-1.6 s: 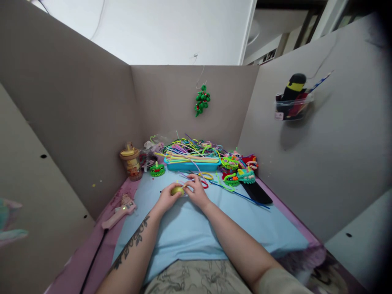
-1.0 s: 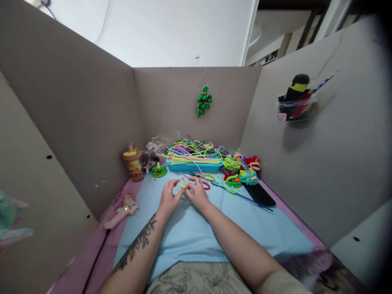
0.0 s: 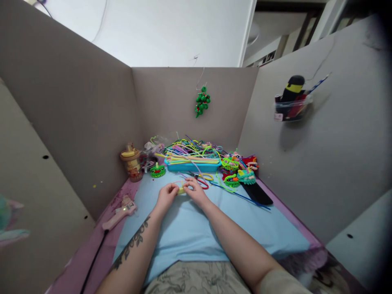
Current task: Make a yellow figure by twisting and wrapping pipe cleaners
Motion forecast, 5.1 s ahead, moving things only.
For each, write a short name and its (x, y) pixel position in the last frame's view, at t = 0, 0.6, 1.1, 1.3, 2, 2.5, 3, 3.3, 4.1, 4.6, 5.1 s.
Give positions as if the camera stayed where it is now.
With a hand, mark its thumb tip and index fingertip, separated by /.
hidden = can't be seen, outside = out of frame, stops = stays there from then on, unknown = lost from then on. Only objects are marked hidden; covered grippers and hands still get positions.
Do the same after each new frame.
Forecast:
yellow pipe cleaner figure: (181, 189) (181, 189) (181, 189) (181, 188) (180, 189) (181, 189) (178, 191) (182, 197) stops
long yellow pipe cleaner: hidden hidden hidden hidden hidden hidden hidden hidden hidden (166, 158) (145, 130)
left hand: (180, 188)/(179, 190) (179, 189)/(178, 191) (179, 186)/(176, 190) (179, 187)/(177, 189) (179, 190)/(178, 183) (178, 189)/(177, 181) (178, 188)/(173, 181) (180, 191)/(181, 190) (181, 193)/(183, 191) (182, 194)/(184, 193) (183, 195)/(183, 190)

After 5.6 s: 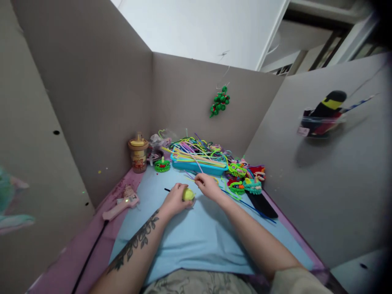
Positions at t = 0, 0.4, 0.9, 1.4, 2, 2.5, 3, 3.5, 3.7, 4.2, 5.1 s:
yellow pipe cleaner figure: (189, 196) (185, 194) (190, 191) (192, 193) (190, 188) stops
long yellow pipe cleaner: (222, 189) (226, 203) (222, 201) (224, 198) (224, 198) (223, 198) (221, 200) (222, 200) stops
left hand: (190, 202)/(189, 186) (178, 192)/(185, 184) (184, 192)/(191, 185) (190, 191)/(190, 193) (186, 187)/(186, 190) stops
right hand: (197, 181)/(194, 182) (199, 188)/(194, 189) (196, 190)/(193, 190) (195, 190)/(191, 185) (198, 188)/(193, 185) (196, 188)/(192, 190) (193, 190)/(191, 191) (193, 190)/(190, 190) (193, 189)/(191, 188) (193, 189)/(189, 188) (191, 191)/(187, 189)

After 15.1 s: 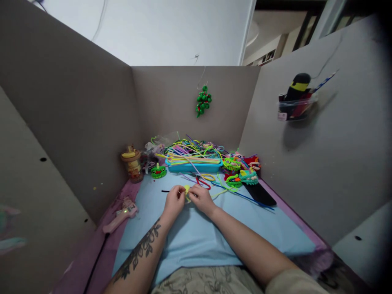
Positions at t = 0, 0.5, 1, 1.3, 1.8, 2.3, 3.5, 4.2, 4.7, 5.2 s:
left hand: (182, 194)/(185, 193) (185, 194)/(188, 195) (183, 194)/(185, 197) (184, 194)/(186, 198) (186, 197)/(188, 200) (183, 195)/(184, 191) (189, 190)/(182, 181) (188, 190)/(186, 183) stops

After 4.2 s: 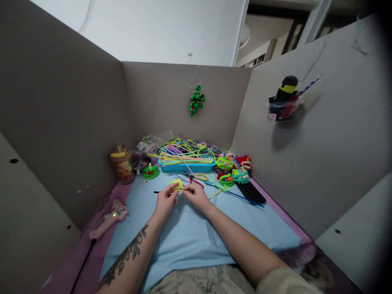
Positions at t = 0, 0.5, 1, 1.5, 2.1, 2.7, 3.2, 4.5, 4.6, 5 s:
long yellow pipe cleaner: (212, 196) (215, 195) (215, 194) (211, 197) (211, 198) (211, 197) (211, 197) (220, 211) stops
left hand: (180, 191)/(179, 184) (181, 191)/(180, 184) (181, 191)/(180, 184) (181, 191)/(179, 185) (181, 191)/(177, 185) (178, 188)/(175, 182) (173, 185)/(171, 180) (181, 197)/(184, 192) stops

